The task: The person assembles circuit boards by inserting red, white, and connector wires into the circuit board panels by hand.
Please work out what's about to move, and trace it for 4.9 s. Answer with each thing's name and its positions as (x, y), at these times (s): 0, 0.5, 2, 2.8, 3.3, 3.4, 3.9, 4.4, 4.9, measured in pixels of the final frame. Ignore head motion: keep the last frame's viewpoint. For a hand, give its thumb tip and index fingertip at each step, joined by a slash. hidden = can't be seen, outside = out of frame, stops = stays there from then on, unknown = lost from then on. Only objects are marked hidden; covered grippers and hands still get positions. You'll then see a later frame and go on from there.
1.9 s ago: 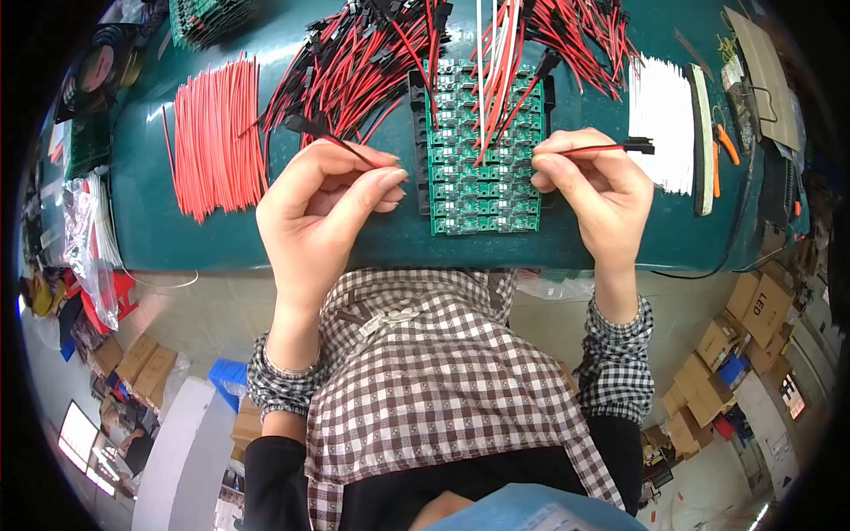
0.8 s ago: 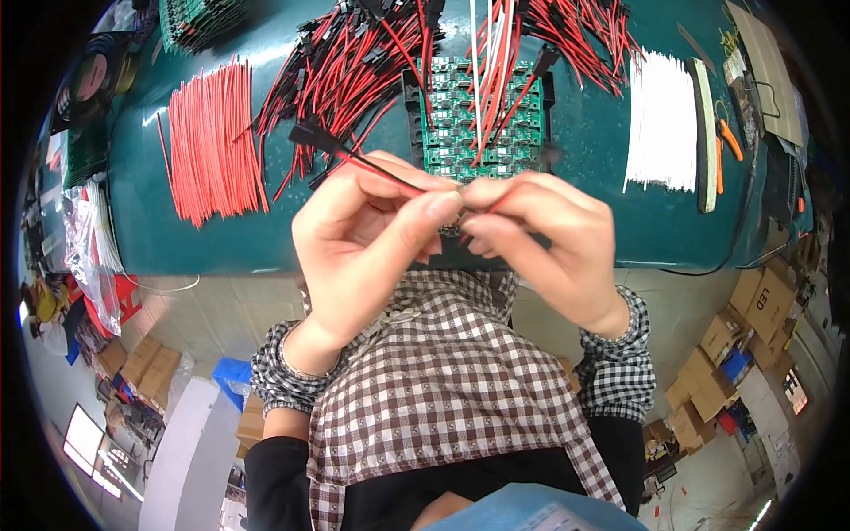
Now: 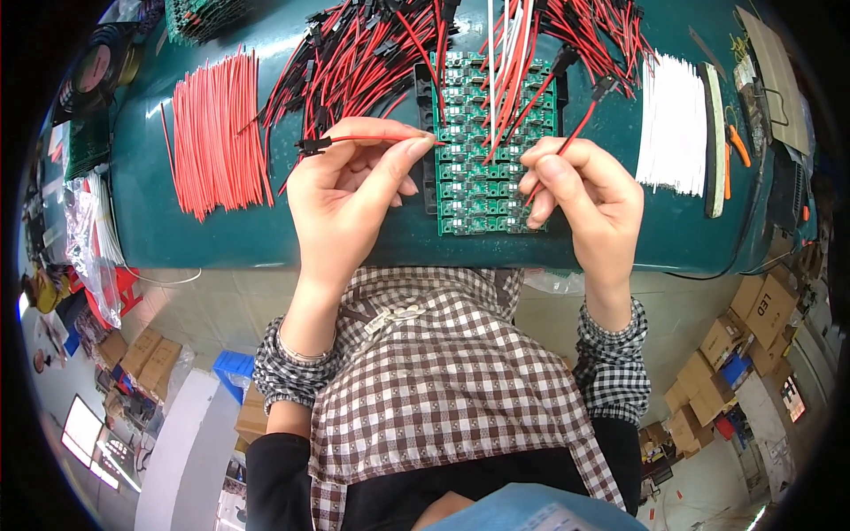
red and black connector wire: (367, 138) (365, 141) (428, 87) (436, 79) stops
red and black connector wire: (572, 137) (571, 140) (587, 156) (580, 177) (576, 181) (574, 179) (522, 115) stops
red and black connector wire: hidden hidden hidden hidden hidden hidden hidden (309, 66) (322, 158)
left hand: (412, 145)/(413, 132) (408, 148)/(409, 138) (442, 138)/(421, 139) (415, 150)/(399, 147) (420, 157)/(404, 155) (417, 156)/(401, 154) (319, 71)/(312, 61) (303, 39)/(298, 44) (286, 155)/(237, 109)
right hand: (542, 163)/(527, 160) (543, 165)/(529, 166) (548, 160)/(546, 152) (536, 176)/(535, 157) (532, 181)/(534, 162) (531, 175)/(533, 162) (517, 159)/(531, 154) (566, 163)/(565, 156) (420, 231)/(423, 188)

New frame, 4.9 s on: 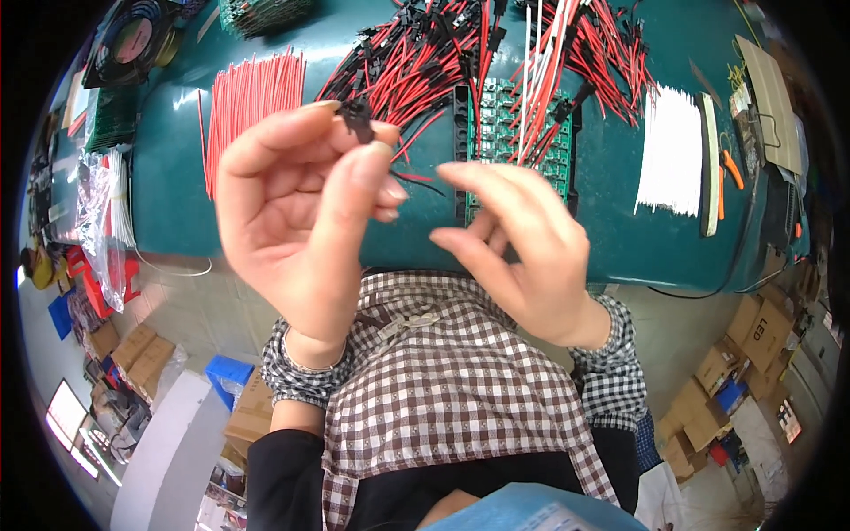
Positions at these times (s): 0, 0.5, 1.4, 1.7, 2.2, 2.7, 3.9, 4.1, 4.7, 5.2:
red and black connector wire: (380, 154) (447, 208) (408, 155) (409, 160) (417, 185) (434, 173) (470, 134) (444, 123) stops
left hand: (349, 146)/(308, 98) (454, 248)/(458, 209) (438, 175)/(429, 170) (440, 177)/(434, 170) (443, 189)/(444, 172) (442, 181)/(447, 171) (473, 167)/(456, 161) (446, 169)/(431, 163) (250, 136)/(230, 157) (203, 145)/(201, 152)
right hand: (448, 233)/(455, 194) (485, 242)/(458, 262) (525, 200)/(530, 182) (523, 200)/(529, 182) (521, 200)/(527, 182) (519, 200)/(527, 182) (526, 206)/(532, 188) (655, 172)/(654, 160) (689, 175)/(685, 182) (690, 170)/(682, 179)

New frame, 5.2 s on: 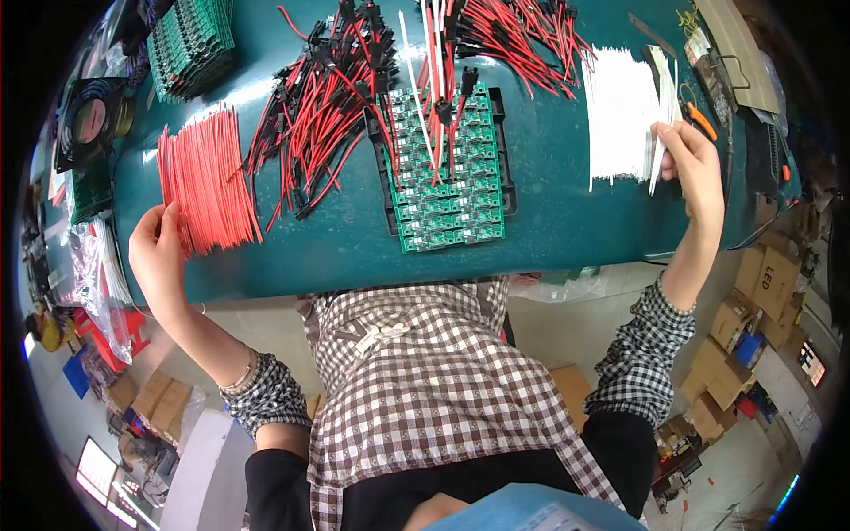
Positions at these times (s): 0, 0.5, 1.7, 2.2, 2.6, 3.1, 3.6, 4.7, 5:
bunch of red wires: (174, 206) (204, 183) (374, 155) (411, 143) (488, 106) (366, 53) (369, 46) (376, 39) (381, 40)
bunch of white wires: (663, 126) (654, 128) (535, 46) (513, 41) (474, 38) (482, 51) (476, 53) (484, 53) (487, 53)
left hand: (169, 203)/(170, 209) (227, 202)/(228, 179) (416, 224)/(406, 196) (455, 220)/(445, 196) (493, 183)/(488, 158) (408, 100)/(394, 94) (409, 83)/(397, 80) stops
right hand: (657, 125)/(651, 136) (637, 130)/(631, 112) (493, 79)/(492, 64) (483, 79)/(488, 64) (472, 77)/(478, 59) (468, 77)/(472, 69) (466, 79)/(470, 73) unknown

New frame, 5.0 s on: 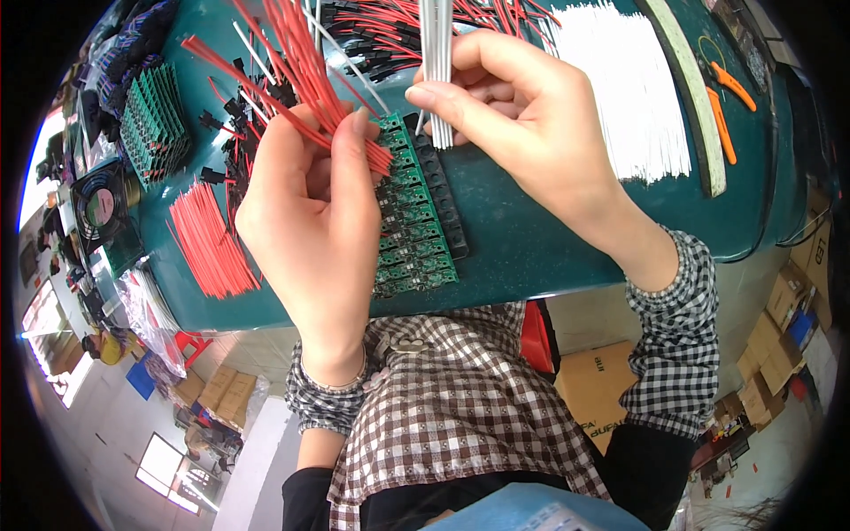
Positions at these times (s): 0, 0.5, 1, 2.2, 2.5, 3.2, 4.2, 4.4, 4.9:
bunch of red wires: (312, 90) (319, 101) (314, 96) (340, 118) (327, 107) (344, 101) (331, 125) (333, 112) (345, 105)
bunch of white wires: (437, 60) (419, 63) (413, 68) (450, 72) (437, 72) (440, 73) (435, 83) (436, 91) (449, 82)
left hand: (354, 120)/(342, 117) (365, 134)/(345, 134) (362, 127)/(346, 125) (387, 157)/(368, 151) (373, 150)/(355, 154) (380, 137)/(365, 145) (382, 170)/(362, 168) (384, 159)/(365, 162) (387, 154)/(366, 156)
right hand: (423, 103)/(421, 80) (417, 107)/(419, 86) (414, 113)/(419, 89) (423, 124)/(430, 95) (417, 128)/(435, 104) (429, 117)/(431, 88) (424, 144)/(434, 118) (431, 132)/(434, 100) (437, 119)/(438, 88)

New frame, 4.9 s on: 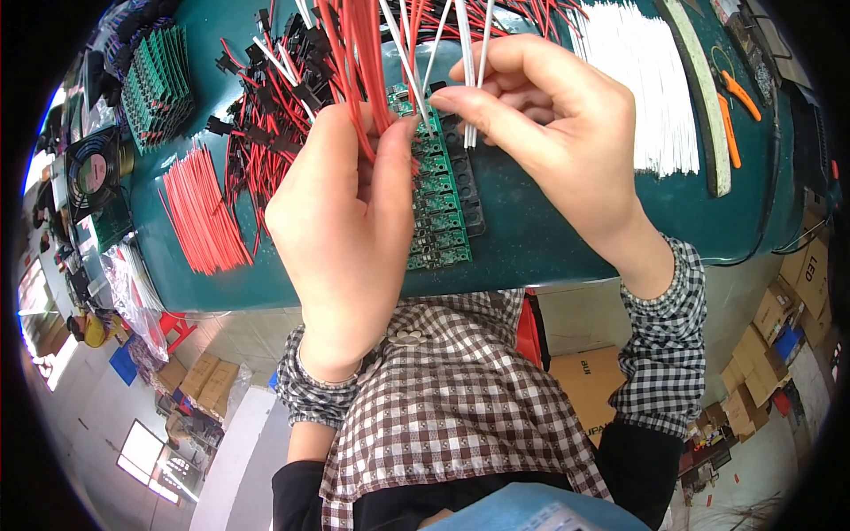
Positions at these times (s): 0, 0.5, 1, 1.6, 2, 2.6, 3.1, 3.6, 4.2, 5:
bunch of red wires: (363, 77) (397, 78) (352, 112) (360, 102) (365, 96) (391, 96) (365, 123) (373, 114) (395, 112) (364, 149)
bunch of white wires: (471, 64) (482, 59) (483, 76) (465, 79) (473, 79) (485, 78) (517, 91) (495, 90) (499, 85) (526, 102)
left hand: (401, 131)/(379, 131) (414, 128)/(390, 131) (405, 159)/(393, 148) (404, 157)/(392, 151) (416, 144)/(393, 146) (422, 146)/(403, 144) (413, 184)/(404, 174) (413, 172)/(408, 162) (432, 163)/(407, 173) (411, 201)/(407, 190)
right hand: (456, 99)/(459, 69) (467, 88)/(470, 65) (447, 132)/(462, 112) (444, 140)/(458, 116) (456, 122)/(458, 81) (470, 108)/(469, 66) (456, 144)/(474, 129) (446, 159)/(467, 126) (477, 135)/(481, 103) (452, 166)/(473, 148)

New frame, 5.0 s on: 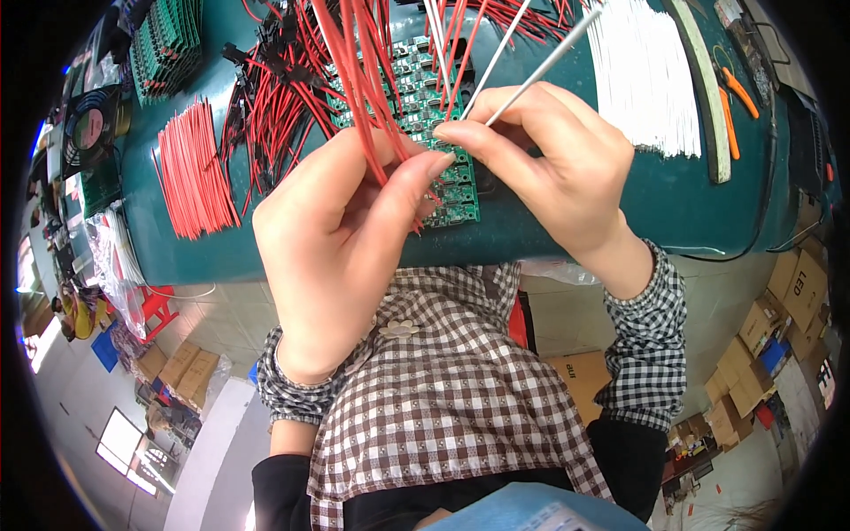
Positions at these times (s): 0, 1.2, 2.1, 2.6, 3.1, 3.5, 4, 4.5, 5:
bunch of red wires: (369, 106) (402, 90) (403, 93) (421, 89) (448, 87) (352, 152) (259, 197) (303, 224) (292, 182)
bunch of white wires: (537, 74) (474, 63) hidden hidden hidden hidden hidden hidden hidden
bunch of white wires: hidden hidden hidden (673, 81) (651, 78) (600, 102) (582, 106) (579, 110) (586, 109)
left hand: (413, 163)/(409, 153) (437, 144)/(415, 144) (417, 151)/(410, 143) (447, 152)/(435, 145) (434, 147)/(421, 140) (386, 178)/(400, 151) (307, 228)/(339, 202) (342, 237)/(343, 200) (333, 228)/(320, 217)
right hand: (457, 133)/(480, 117) (467, 117)/(490, 116) (624, 73)/(639, 83) (660, 88)/(651, 77) (628, 92)/(620, 71) (542, 128)/(544, 114) (513, 140)/(516, 125) (510, 140)/(517, 126) (518, 136)/(526, 125)

